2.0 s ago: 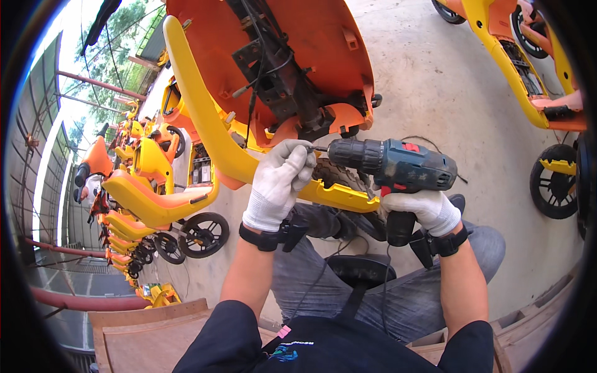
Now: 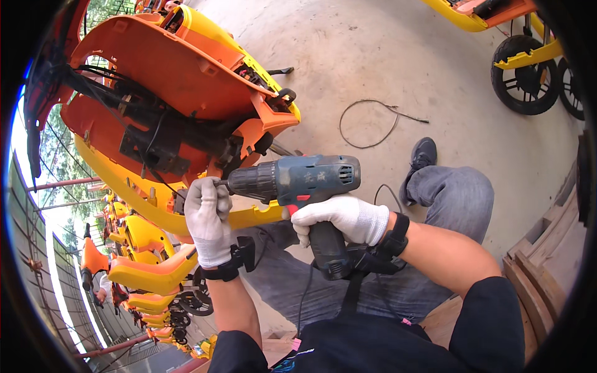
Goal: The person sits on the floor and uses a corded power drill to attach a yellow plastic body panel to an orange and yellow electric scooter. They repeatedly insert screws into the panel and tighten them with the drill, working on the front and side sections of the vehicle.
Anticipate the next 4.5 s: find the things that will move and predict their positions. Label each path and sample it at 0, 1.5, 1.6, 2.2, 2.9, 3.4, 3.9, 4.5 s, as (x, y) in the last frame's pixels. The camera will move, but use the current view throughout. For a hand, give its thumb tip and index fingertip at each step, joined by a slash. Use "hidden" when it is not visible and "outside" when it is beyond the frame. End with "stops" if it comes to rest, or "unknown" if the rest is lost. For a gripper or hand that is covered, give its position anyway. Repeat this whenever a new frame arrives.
blue and black power drill: (300, 181) (298, 224) (297, 224) (297, 213) (331, 169) (339, 145) (328, 143) (323, 143)
small dark screw: (215, 183) hidden hidden (228, 162) (283, 107) (309, 104) (300, 112) hidden
left hand: (205, 180)/(216, 181) (214, 170)/(230, 167) (215, 169)/(230, 166) (209, 161)/(239, 155) (230, 184)/(248, 185) (236, 160)/(235, 155) (255, 138)/(246, 135) (252, 133)/(249, 137)
right hand: (295, 212)/(303, 231) (315, 206)/(306, 195) (316, 204)/(306, 193) (317, 195)/(310, 186) (349, 155)/(340, 142) (353, 138)/(351, 133) (338, 137)/(337, 133) (334, 136)/(331, 131)

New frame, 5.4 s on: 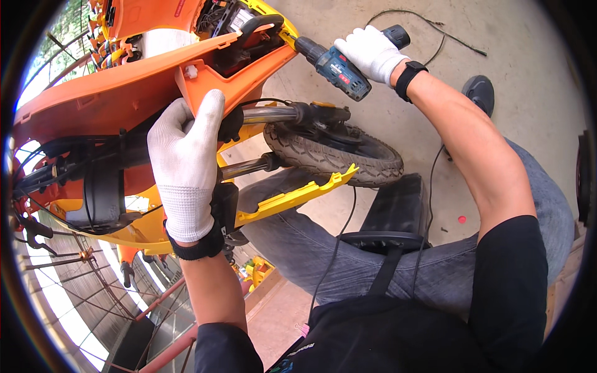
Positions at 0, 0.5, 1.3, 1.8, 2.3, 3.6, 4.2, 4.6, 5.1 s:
blue and black power drill: (339, 67) (340, 63) (338, 63) (339, 63) (337, 64) (326, 69) (403, 14) (570, 126) (360, 265)
left hand: (215, 92)/(214, 120) (206, 96)/(210, 127) (202, 97)/(205, 126) (203, 100)/(205, 130) (201, 100)/(205, 131) (193, 113)/(182, 116) (150, 174)/(173, 167) (238, 268)/(245, 204) (244, 237)/(277, 210)
right hand: (349, 54)/(345, 50) (352, 49)/(343, 43) (354, 52)/(342, 45) (355, 52)/(344, 44) (353, 59)/(338, 45) (336, 74)/(331, 59) outside unknown

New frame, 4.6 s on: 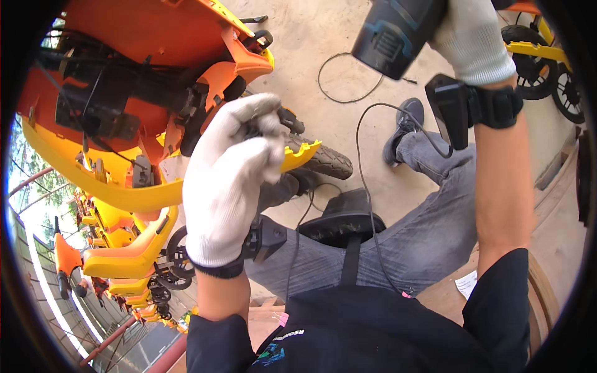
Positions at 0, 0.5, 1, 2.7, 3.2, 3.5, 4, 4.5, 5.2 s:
blue and black power drill: (401, 23) (353, 116) (332, 148) (331, 92) (323, 99) (324, 96) (325, 95) (322, 101) (334, 80)
small dark screw: hidden hidden hidden (239, 165) (242, 164) (242, 163) (244, 163) (247, 159) (249, 121)
left hand: (264, 139)/(274, 98) (245, 162)/(269, 150) (245, 181)/(254, 151) (230, 175)/(234, 161) (231, 169)/(239, 167) (228, 166)/(238, 169) (233, 163)/(242, 172) (233, 158)/(242, 162) (194, 153)/(204, 145)
right hand: outside (353, 166)/(323, 144) (333, 196)/(312, 179) (332, 134)/(342, 113) (329, 139)/(335, 115) (327, 138)/(338, 116) (327, 138)/(343, 111) (326, 140)/(337, 118) (331, 114)/(337, 105)

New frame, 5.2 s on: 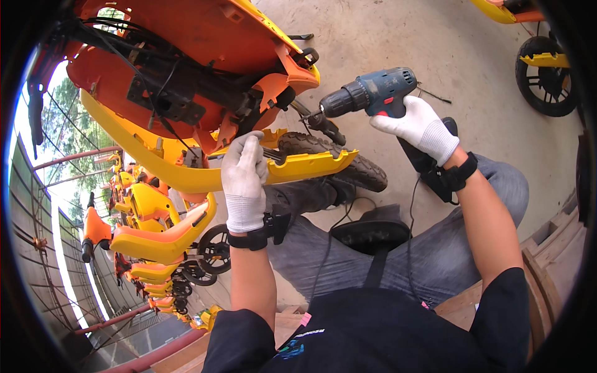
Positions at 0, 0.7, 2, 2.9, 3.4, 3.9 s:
blue and black power drill: (380, 91) (376, 58) (352, 67) (351, 64) (349, 61) (361, 61)
small dark screw: (303, 118) (326, 72) (316, 79) hidden hidden hidden
left hand: (251, 137)/(261, 133) (243, 116)/(237, 136) (236, 123)/(237, 145) (239, 123)/(240, 144) stops
right hand: (375, 121)/(382, 114) (373, 75)/(386, 75) (353, 82)/(361, 82) (355, 77)/(364, 78) (355, 77)/(363, 74) (357, 75)/(368, 75)

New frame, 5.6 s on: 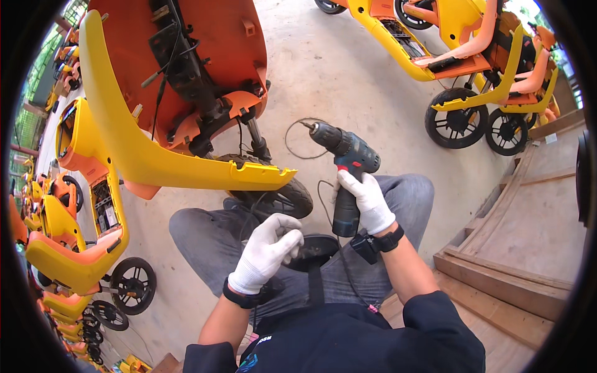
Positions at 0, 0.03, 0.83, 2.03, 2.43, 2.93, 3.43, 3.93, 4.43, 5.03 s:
blue and black power drill: (352, 157) (351, 157) (332, 174) (329, 178) (360, 157) (415, 127) (383, 106) (398, 73) (404, 68) (414, 57)
black stool: (315, 251) (315, 251) (315, 251) (315, 251) (315, 251) (310, 247) (308, 252) (359, 238) (402, 217) (402, 205)
small dark screw: hidden hidden (261, 190) (255, 200) (303, 123) (398, 57) hidden hidden hidden hidden
left hand: (299, 233)/(301, 229) (296, 231)/(298, 227) (253, 193)/(260, 196) (237, 191)/(256, 204) (269, 227)/(270, 228) (304, 248)/(291, 238) (310, 260)/(300, 260) (375, 255)/(371, 257) (419, 229)/(417, 232) (410, 214)/(402, 210)
right hand: (343, 171)/(341, 180) (342, 173)/(340, 181) (325, 202)/(326, 192) (323, 207)/(326, 194) (352, 180)/(348, 183) (411, 139)/(396, 139) (381, 111)/(372, 118) (395, 79)/(392, 87) (403, 75)/(403, 82) (413, 63)/(409, 74)

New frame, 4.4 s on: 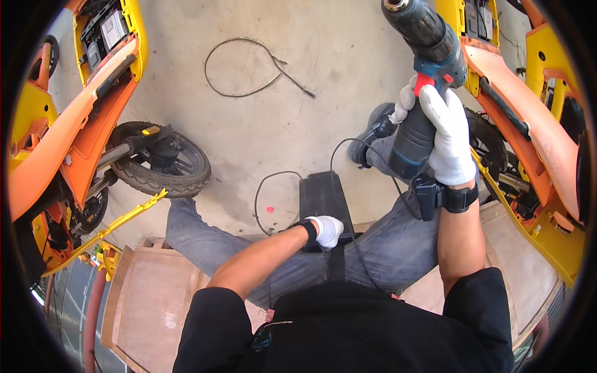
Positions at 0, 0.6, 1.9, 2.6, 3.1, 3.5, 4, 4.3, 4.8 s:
blue and black power drill: (437, 70) (475, 91) (493, 173) (448, 143) (443, 130) (448, 125) (448, 121) stops
black stool: (325, 209) (325, 209) (335, 224) stops
left hand: (329, 242)/(328, 239) (326, 226)/(322, 212) (406, 238)/(400, 200) (358, 140)/(364, 123) (362, 116)/(363, 105) (359, 114)/(360, 102) (363, 107)/(361, 104) (360, 106)/(359, 104) (358, 105)/(357, 104)
right hand: (419, 88)/(410, 92) (460, 111)/(430, 110) (486, 199)/(454, 158) (440, 144)/(431, 128) (439, 121)/(433, 118) (445, 115)/(439, 111) (444, 111)/(438, 107) (444, 108)/(438, 106) (443, 105)/(437, 103)

